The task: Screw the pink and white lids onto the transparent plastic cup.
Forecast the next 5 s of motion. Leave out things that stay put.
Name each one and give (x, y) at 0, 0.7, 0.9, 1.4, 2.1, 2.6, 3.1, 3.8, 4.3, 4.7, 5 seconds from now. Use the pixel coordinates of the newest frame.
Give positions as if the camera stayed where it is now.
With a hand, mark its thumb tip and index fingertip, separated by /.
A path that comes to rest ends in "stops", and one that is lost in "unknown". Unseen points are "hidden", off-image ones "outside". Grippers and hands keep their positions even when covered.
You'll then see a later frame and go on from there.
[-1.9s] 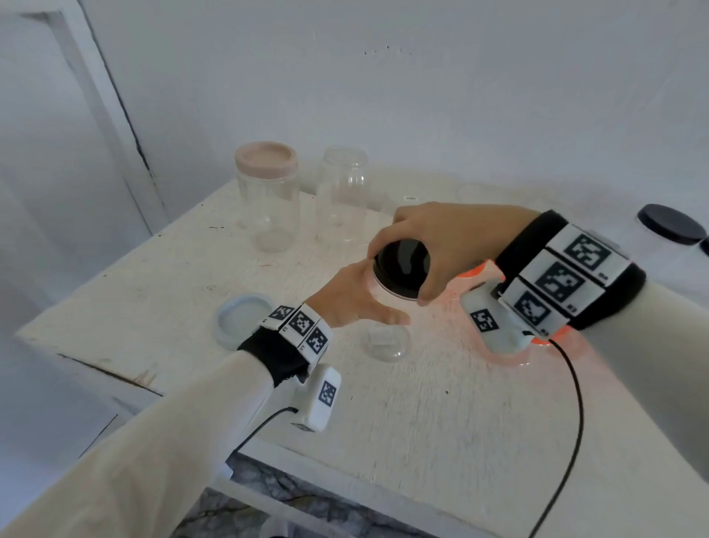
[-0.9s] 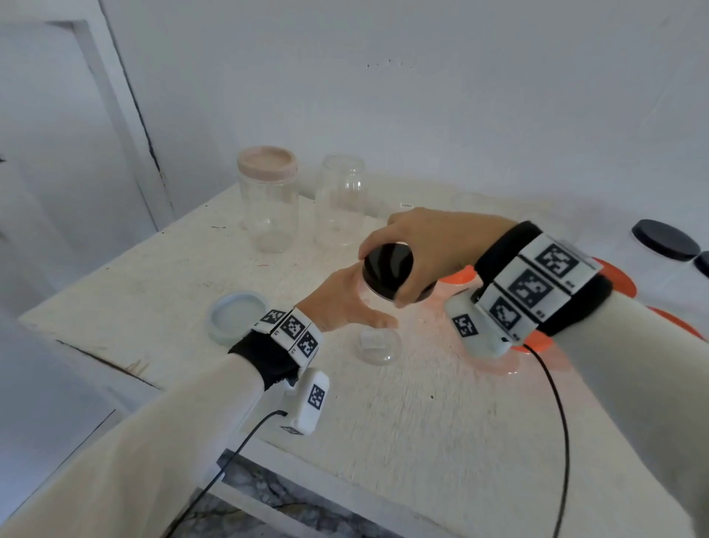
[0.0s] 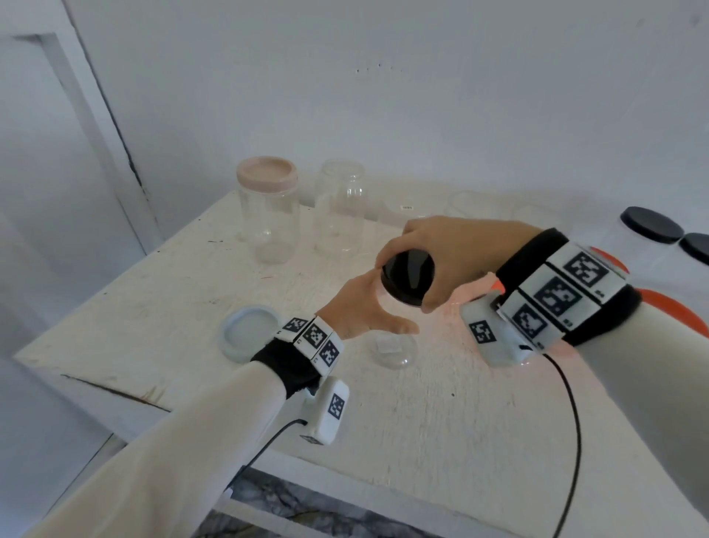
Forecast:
black lid: (409, 276) (410, 275) (411, 280) (413, 282) (633, 373) outside outside outside outside hidden hidden
narrow clear jar for black lid: (397, 338) (398, 340) (398, 339) (399, 339) (548, 403) (707, 415) (705, 384) (705, 383) (706, 386) (706, 386) hidden
bluish-white lid: (250, 332) (250, 332) (250, 332) (250, 332) (250, 332) (250, 332) (250, 332) (250, 332) (250, 332) (265, 326) (269, 320)
left hand: (425, 330)/(414, 271) (426, 329)/(415, 270) (425, 330)/(416, 271) (424, 328)/(417, 269) (581, 402)/(593, 348) (644, 371)/(646, 344) (600, 337)/(602, 301) (616, 333)/(612, 299) (364, 331)/(356, 303) (282, 355)/(278, 298) (293, 341)/(283, 293)
right hand: (414, 311)/(375, 265) (383, 294)/(390, 253) (419, 315)/(372, 262) (416, 312)/(380, 255) (611, 402)/(562, 313) outside outside outside (496, 326)/(498, 283) (491, 329)/(492, 287) (450, 296)/(456, 261)

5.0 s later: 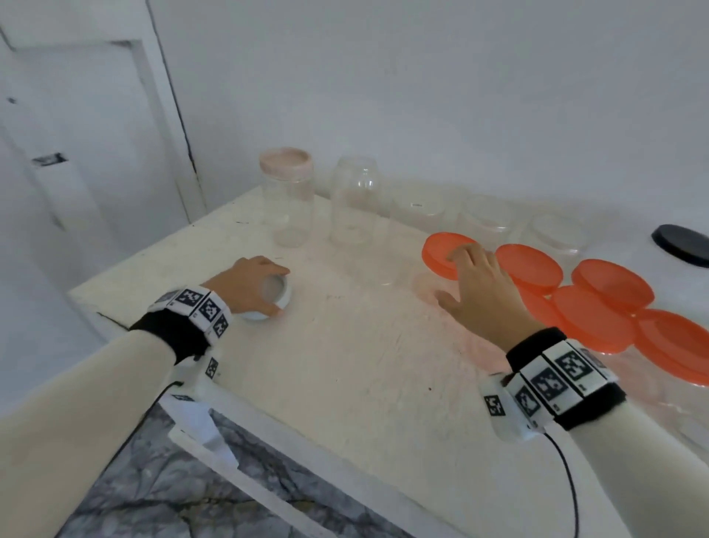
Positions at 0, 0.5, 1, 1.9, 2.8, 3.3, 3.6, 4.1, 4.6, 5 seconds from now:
bluish-white lid: (269, 293) (242, 237) (233, 228) (246, 214) (255, 189) (295, 193) (331, 209) (350, 219) (341, 217) (335, 215)
tall clear jar for white lid: (354, 202) (354, 202) (348, 202) (344, 242) (323, 258) (358, 261) (357, 271) (354, 275) (336, 272) (342, 270)
left hand: (287, 315)/(287, 272) (262, 257)/(259, 209) (254, 252)/(251, 202) (263, 234)/(260, 186) (271, 207)/(273, 163) (306, 211)/(318, 172) (341, 227)/(358, 195) (361, 242)/(375, 206) (335, 251)/(333, 185) (347, 272)/(338, 222)
right hand: (437, 290)/(449, 258) (351, 197)/(360, 156) (338, 204)/(352, 167) (349, 278)/(363, 215) (314, 298)/(341, 244) (333, 303)/(366, 257) (338, 295)/(365, 261) (336, 296)/(363, 259) (359, 234)/(384, 191) (324, 241)/(321, 187)

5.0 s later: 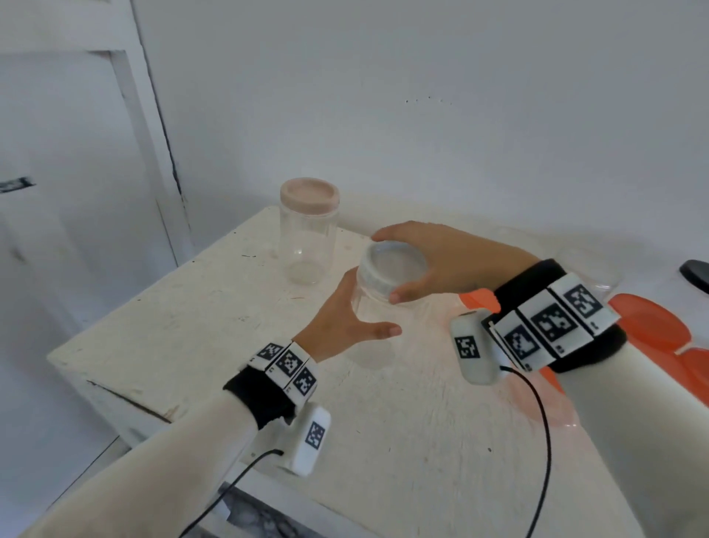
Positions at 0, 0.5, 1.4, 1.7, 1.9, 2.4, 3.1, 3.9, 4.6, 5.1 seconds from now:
bluish-white lid: (394, 267) (394, 275) (394, 275) (394, 275) (395, 276) (397, 277) (380, 260) (344, 201) (340, 184) (341, 184)
tall clear jar for white lid: (382, 317) (381, 322) (384, 321) (382, 322) (382, 321) (382, 324) (370, 310) (336, 244) (333, 226) (334, 227)
clear jar with pink lid: (308, 231) (308, 231) (308, 231) (308, 231) (308, 231) (308, 231) (308, 231) (279, 192) (282, 189) (287, 195)
left hand: (403, 327)/(376, 264) (398, 329)/(389, 269) (403, 333)/(388, 270) (403, 332)/(386, 265) (401, 332)/(388, 267) (406, 331)/(384, 267) (316, 238)/(275, 191) (297, 211)/(272, 165) (296, 202)/(274, 157) (296, 203)/(274, 158)
right hand: (382, 296)/(368, 232) (406, 309)/(357, 259) (364, 275)/(383, 238) (373, 294)/(367, 245) (386, 306)/(365, 243) (381, 297)/(362, 246) (375, 310)/(381, 225) (326, 237)/(369, 199) (328, 226)/(369, 189) (414, 251)/(435, 217)

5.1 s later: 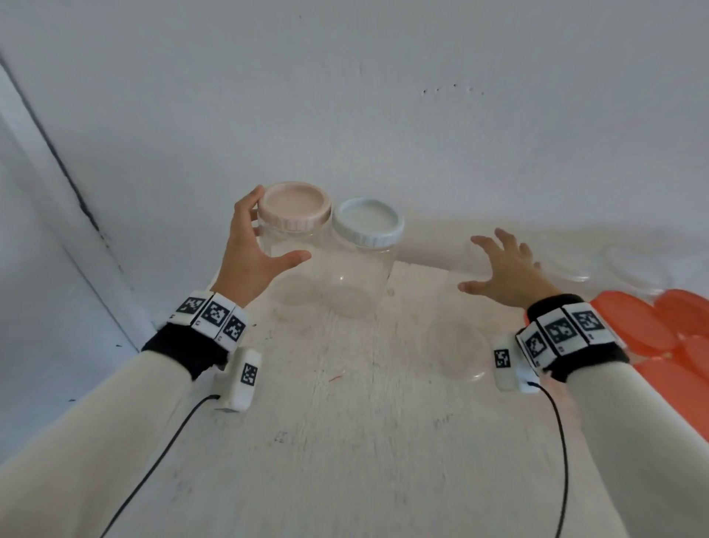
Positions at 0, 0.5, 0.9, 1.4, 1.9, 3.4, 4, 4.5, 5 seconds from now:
short clear plastic cup: (485, 270) (478, 267) (497, 276) (551, 281) (550, 276) (445, 347) (439, 351) (441, 353) (429, 355)
transparent lid: (461, 349) (461, 349) (461, 349) (465, 358) (457, 362) (454, 319) (460, 322) (452, 318) (446, 325)
left hand: (307, 252)/(261, 190) (313, 249)/(244, 178) (442, 350)/(446, 313) (466, 392)/(477, 329) (464, 395)/(468, 333) (467, 355)/(465, 292) (462, 367)/(468, 297) (466, 378)/(416, 270) (459, 376)/(430, 301)
right hand: (460, 284)/(474, 236) (464, 297)/(477, 222) (507, 319)/(533, 246) (557, 325)/(613, 264) (551, 331)/(601, 266) (449, 382)/(454, 316) (448, 383)/(455, 317) (491, 351)/(475, 261) (471, 356)/(411, 289)

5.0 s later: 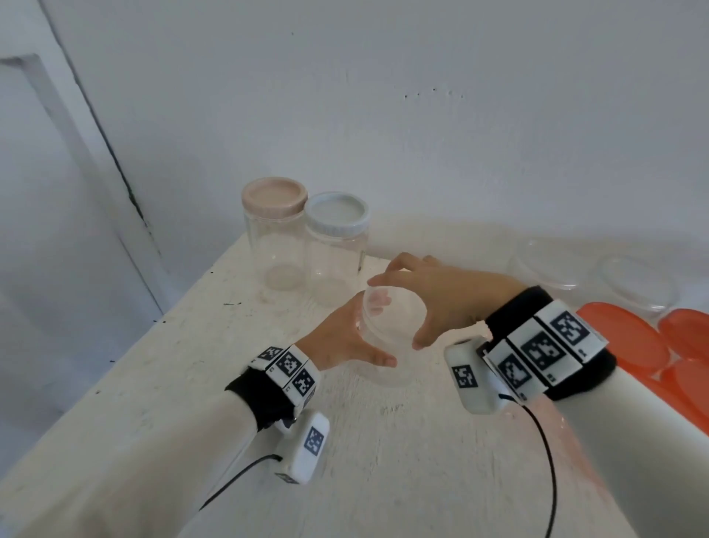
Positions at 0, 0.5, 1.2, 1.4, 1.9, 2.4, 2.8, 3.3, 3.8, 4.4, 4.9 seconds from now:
bluish-white lid: (337, 213) (337, 213) (337, 213) (337, 213) (337, 213) (337, 213) (337, 213) (336, 212) (324, 200) (313, 188) (312, 186)
tall clear jar for white lid: (335, 263) (335, 263) (335, 263) (335, 263) (335, 263) (335, 263) (335, 263) (324, 255) (314, 244) (306, 231) (312, 230)
clear jar with pink lid: (278, 234) (278, 234) (278, 234) (278, 234) (278, 234) (278, 234) (278, 234) (277, 229) (271, 219) (267, 208) (261, 206)
short clear plastic cup: (389, 346) (389, 348) (390, 348) (388, 348) (388, 349) (425, 331) (439, 317) stops
transparent lid: (393, 314) (392, 308) (397, 315) (393, 319) (394, 319) (436, 300) (452, 288) stops
left hand: (400, 363)/(393, 294) (402, 364)/(392, 294) (400, 365)/(391, 293) (401, 365)/(391, 292) (406, 369)/(395, 292) (389, 335)/(386, 311) (300, 296)/(297, 275) (280, 263)/(242, 194) (269, 243)/(237, 180) (263, 230)/(227, 166) (321, 235)/(324, 189)
right hand: (411, 344)/(364, 276) (373, 337)/(388, 278) (403, 354)/(361, 280) (395, 350)/(359, 281) (398, 356)/(365, 280) (428, 336)/(418, 277) (398, 291)/(412, 240) (311, 266)/(370, 209) (302, 250)/(356, 210) (294, 240)/(343, 206) (381, 284)/(408, 249)

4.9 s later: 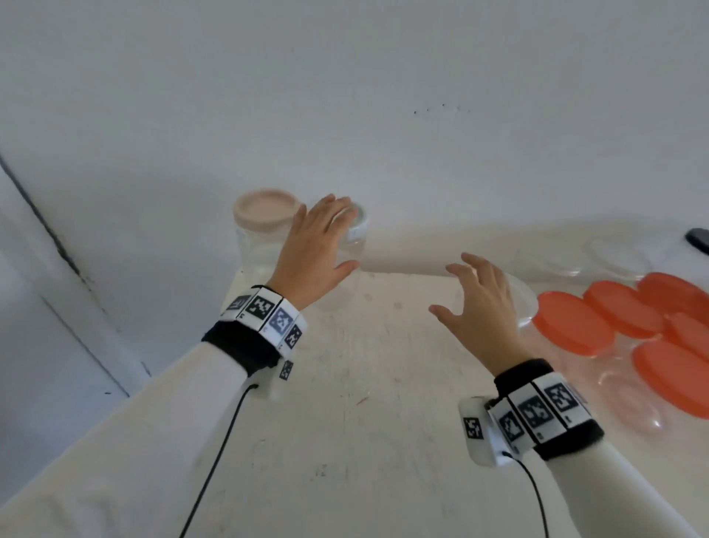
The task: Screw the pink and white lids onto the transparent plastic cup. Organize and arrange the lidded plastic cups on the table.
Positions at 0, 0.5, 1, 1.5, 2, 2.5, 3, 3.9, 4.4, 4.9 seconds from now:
short clear plastic cup: (493, 324) (450, 315) (395, 280) (387, 273) (397, 273) stops
transparent lid: (512, 300) (461, 287) (401, 255) (389, 248) (398, 248) stops
short clear cup with clear lid: (548, 266) (548, 266) (548, 266) (548, 266) (548, 266) (548, 266) (548, 266) (521, 276) (487, 283) (455, 270)
left hand: (357, 267)/(353, 218) (343, 256)/(346, 222) (346, 257)/(347, 221) (345, 256)/(347, 221) (379, 256)/(383, 220) (415, 282)/(410, 251) (533, 282)/(530, 251) (522, 276)/(515, 255) (426, 274)/(423, 243) (403, 267)/(403, 250)
right hand: (432, 306)/(449, 267) (458, 324)/(458, 273) (393, 288)/(397, 246) (381, 281)/(390, 244) (480, 308)/(491, 269) (547, 343)/(549, 298) (577, 364)/(580, 312) (571, 338)/(575, 296) (487, 289)/(485, 262) (457, 270)/(459, 249)

